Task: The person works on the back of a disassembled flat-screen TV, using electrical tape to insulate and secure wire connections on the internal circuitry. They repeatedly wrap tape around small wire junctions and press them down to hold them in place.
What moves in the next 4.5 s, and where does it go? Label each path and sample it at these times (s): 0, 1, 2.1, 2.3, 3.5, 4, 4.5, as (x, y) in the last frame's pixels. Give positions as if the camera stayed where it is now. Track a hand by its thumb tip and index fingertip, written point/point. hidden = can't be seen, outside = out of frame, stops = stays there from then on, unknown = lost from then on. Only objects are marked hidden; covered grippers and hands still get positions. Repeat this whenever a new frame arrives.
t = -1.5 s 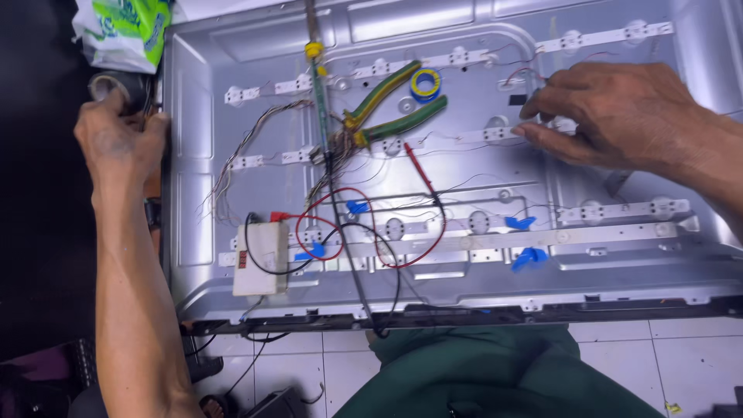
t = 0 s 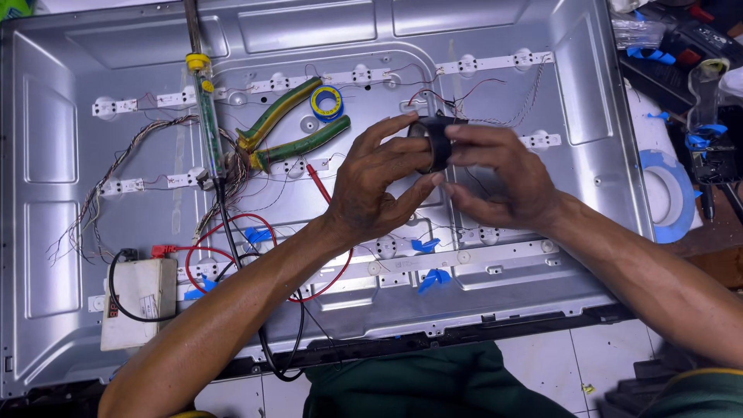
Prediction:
black electrical tape roll: (430, 144) (442, 150) (442, 168) (441, 170) (437, 151) (439, 151) (434, 160)
left hand: (439, 176)/(439, 161) (438, 179)/(443, 169) (426, 167)/(434, 161) (420, 160)/(434, 156) (450, 176)/(444, 164) (454, 179)/(442, 161) (455, 183)/(449, 155)
right hand: (447, 191)/(453, 157) (447, 181)/(455, 123) (459, 188)/(447, 158) (463, 187)/(442, 159) (462, 161)/(458, 165) (469, 165)/(463, 169) (469, 161)/(479, 136)

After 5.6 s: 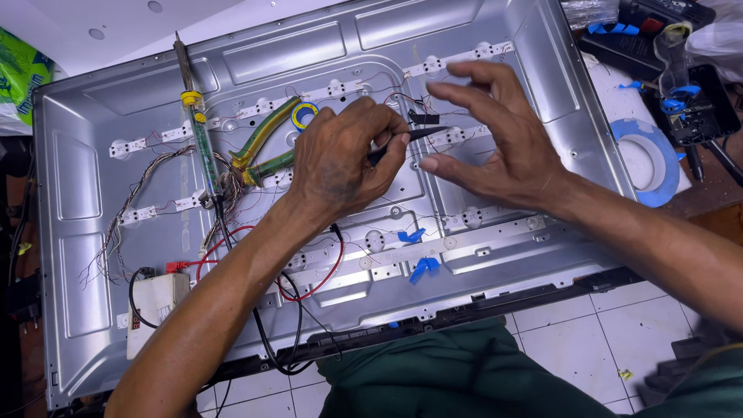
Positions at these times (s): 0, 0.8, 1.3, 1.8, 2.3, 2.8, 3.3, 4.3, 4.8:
black electrical tape roll: (378, 152) hidden hidden hidden (324, 134) stops
strip of black tape: (426, 131) (498, 36) (483, 79) hidden hidden hidden (434, 88) (429, 97) (428, 97)
thin red and black wires: (403, 98) (403, 98) (403, 98) (408, 99) (429, 98) (429, 101) stops
left hand: (400, 138)/(401, 135) (482, 107)/(479, 99) (364, 142)/(374, 95) (399, 108)/(402, 88) (418, 101)/(420, 99) (418, 101)/(421, 99) (422, 106)/(421, 92) (420, 106)/(420, 99) (431, 105)/(423, 104)
right hand: (427, 167)/(431, 86) (475, 23)/(499, 52) (478, 94)/(474, 77) (446, 99)/(427, 57) (449, 92)/(439, 46) (450, 112)/(439, 69) (438, 90)/(432, 83) (442, 104)/(425, 40) (441, 104)/(420, 40)

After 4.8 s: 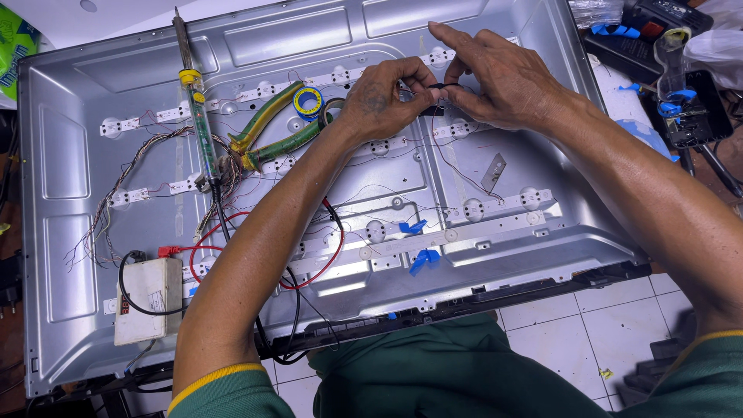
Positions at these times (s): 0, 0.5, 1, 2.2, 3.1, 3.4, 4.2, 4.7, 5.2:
strip of black tape: (438, 86) (437, 81) (441, 77) (429, 79) (427, 90) (426, 89) (421, 94) (436, 96) (437, 83)
left hand: (441, 94)/(432, 93) (431, 92)/(430, 90) (433, 85)/(429, 88) (434, 90)/(428, 90) (426, 91)/(421, 91) (427, 87)/(421, 83) (422, 88)/(431, 83) (431, 93)/(437, 93) (430, 85)/(433, 87)
right hand: (450, 94)/(434, 26) (446, 82)/(432, 25) (441, 93)/(454, 44) (444, 94)/(433, 82) (441, 95)/(431, 88) (440, 94)/(433, 88) (442, 93)/(441, 75) (443, 93)/(442, 73) (437, 101)/(441, 69)

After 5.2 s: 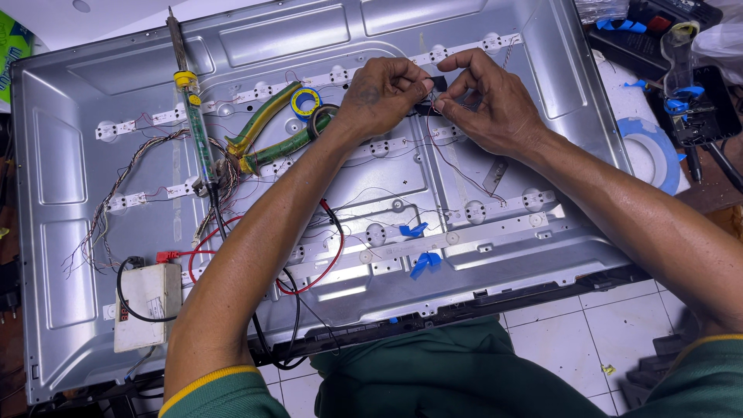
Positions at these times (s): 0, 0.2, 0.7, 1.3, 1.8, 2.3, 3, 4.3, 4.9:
flat metal razor blade: (496, 174) (496, 174) (496, 174) (496, 174) (496, 174) (496, 174) (492, 137) hidden hidden
right hand: (437, 102)/(442, 69) (439, 106)/(442, 65) (440, 85)/(443, 89) (440, 86)/(440, 83) (436, 88)/(441, 91) (480, 125)/(464, 106) (500, 136)/(491, 129) (442, 73)/(432, 84) (457, 61)/(444, 64)

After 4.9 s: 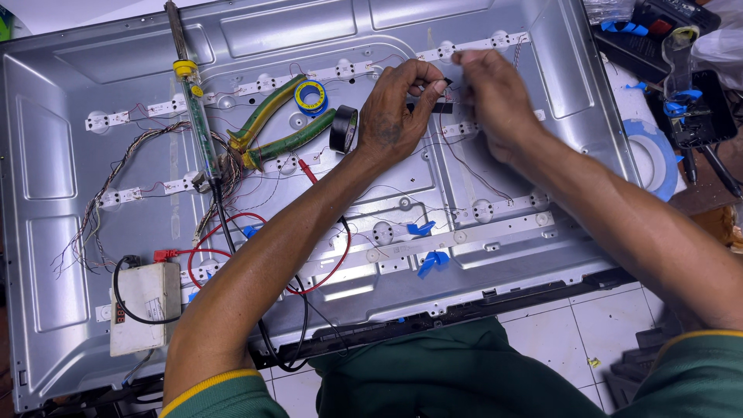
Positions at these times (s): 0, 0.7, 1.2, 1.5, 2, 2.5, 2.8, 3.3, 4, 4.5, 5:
flat metal razor blade: hidden (469, 50) (467, 59) (468, 61) (479, 55) (478, 55) (479, 54) (473, 57) (479, 55) (489, 49) (488, 46)
thin red and black wires: (443, 94) (444, 90) (438, 102) (435, 106) (433, 107) (432, 105) (432, 106) (431, 104) (438, 109) (438, 102) (435, 96)
left hand: (441, 84)/(437, 84) (434, 87)/(447, 81) (414, 92)/(423, 94) (413, 93)/(425, 82) (418, 103)/(414, 104) (416, 107)/(411, 115) (414, 110)/(416, 112) (413, 100)/(430, 81) (423, 102)/(430, 102) (432, 98)/(431, 96) (432, 84)/(413, 85)
right hand: (469, 59)/(454, 62) (453, 88)/(458, 46) (460, 105)/(461, 56) (458, 106)/(462, 58) (465, 90)/(472, 54) (465, 92)/(471, 55) (467, 92)/(474, 54) (461, 96)/(469, 55) (466, 94)/(472, 55) (470, 86)/(485, 46) (466, 88)/(478, 46)

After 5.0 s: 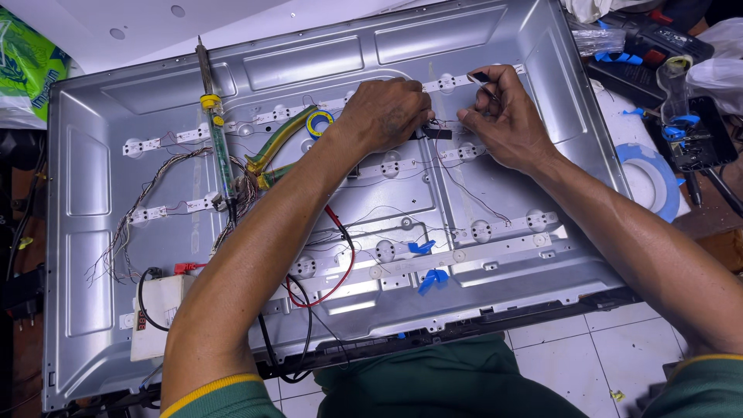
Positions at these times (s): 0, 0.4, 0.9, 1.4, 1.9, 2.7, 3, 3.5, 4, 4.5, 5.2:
strip of black tape: hidden (431, 114) (436, 119) (434, 122) (433, 124) hidden hidden hidden hidden (435, 120) (435, 129)
flat metal razor blade: (479, 78) (481, 76) (487, 74) (496, 81) (482, 166) hidden hidden hidden hidden hidden hidden
left hand: (431, 111)/(413, 113) (422, 116)/(430, 109) (432, 120)/(423, 113) (427, 115)/(424, 118) (424, 121)/(422, 119) (430, 122)/(434, 127) (436, 118)/(432, 121) (431, 109)/(430, 113) (435, 116)/(434, 125) (419, 123)/(442, 100) (426, 121)/(430, 124)
right hand: (461, 115)/(471, 78) (464, 113)/(474, 73) (464, 110)/(479, 72) (473, 86)/(487, 67) (483, 177)/(465, 168) (456, 138)/(441, 114) (447, 132)/(446, 105) (448, 133)/(456, 98) (446, 136)/(470, 121) (446, 136)/(468, 118) (445, 140)/(465, 113)

